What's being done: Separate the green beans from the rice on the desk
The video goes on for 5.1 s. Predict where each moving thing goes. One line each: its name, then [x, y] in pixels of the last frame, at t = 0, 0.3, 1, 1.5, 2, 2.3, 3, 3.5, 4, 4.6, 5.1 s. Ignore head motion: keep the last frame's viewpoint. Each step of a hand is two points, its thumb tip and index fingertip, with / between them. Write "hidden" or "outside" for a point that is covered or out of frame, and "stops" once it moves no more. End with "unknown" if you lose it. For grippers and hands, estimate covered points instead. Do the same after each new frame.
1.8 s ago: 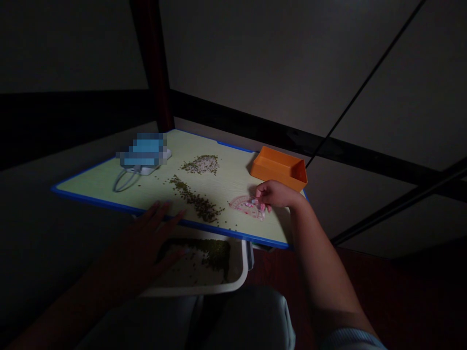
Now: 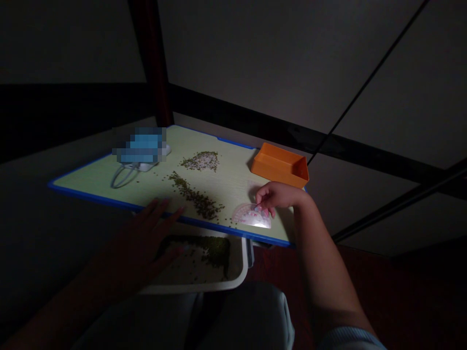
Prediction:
pink translucent protractor: [252, 216] [251, 222] [248, 214] [253, 216] [248, 213] [248, 216] [245, 206] [237, 198] [241, 205] [252, 210] [248, 210]
right hand: [261, 212]/[260, 210] [262, 218]/[261, 217] [256, 212]/[259, 211] [260, 213]/[263, 210] [256, 211]/[258, 210] [256, 213]/[257, 212] [253, 205]/[255, 205] [245, 194]/[247, 196] [247, 199]/[248, 201] [260, 205]/[259, 205] [259, 204]/[256, 205]

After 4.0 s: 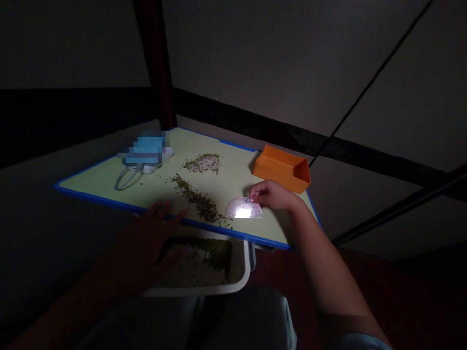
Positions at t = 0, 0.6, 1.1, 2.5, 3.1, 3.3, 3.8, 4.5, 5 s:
pink translucent protractor: [243, 208] [254, 212] [250, 213] [247, 220] [241, 220] [242, 217] [247, 209] [247, 206] [248, 215]
right hand: [249, 202]/[250, 204] [262, 207]/[262, 208] [261, 207]/[259, 208] [254, 217]/[258, 216] [247, 217]/[252, 216] [249, 215]/[253, 215] [256, 208]/[261, 208] [256, 203]/[260, 204] [255, 213]/[261, 211]

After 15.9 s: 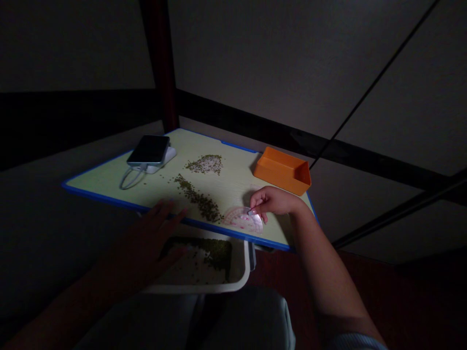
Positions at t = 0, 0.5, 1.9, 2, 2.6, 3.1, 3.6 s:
pink translucent protractor: [243, 219] [243, 216] [245, 199] [245, 200] [247, 201] [239, 201] [215, 212]
left hand: [182, 250]/[186, 214] [172, 233]/[169, 202] [174, 241]/[164, 205] [177, 240]/[163, 205] [179, 241]/[167, 207] [177, 242]/[168, 208] [174, 243]/[168, 210]
right hand: [250, 218]/[254, 216] [251, 214]/[253, 214] [253, 197]/[257, 197] [254, 198]/[257, 198] [253, 199]/[258, 200] [246, 196]/[253, 200] [226, 210]/[230, 216]

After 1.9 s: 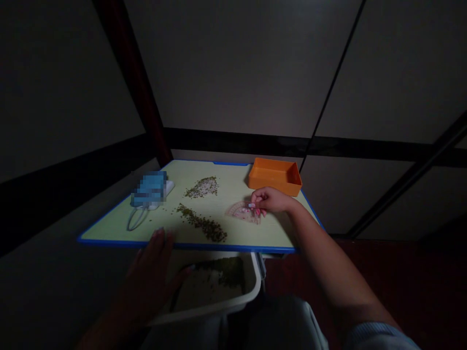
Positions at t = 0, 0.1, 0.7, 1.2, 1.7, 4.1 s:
pink translucent protractor: [244, 213] [244, 213] [247, 213] [239, 216] [217, 232] [214, 209]
right hand: [250, 209]/[254, 208] [251, 210]/[254, 209] [252, 210]/[257, 210] [244, 209]/[252, 212] [227, 228]/[231, 232] [226, 208]/[227, 211]

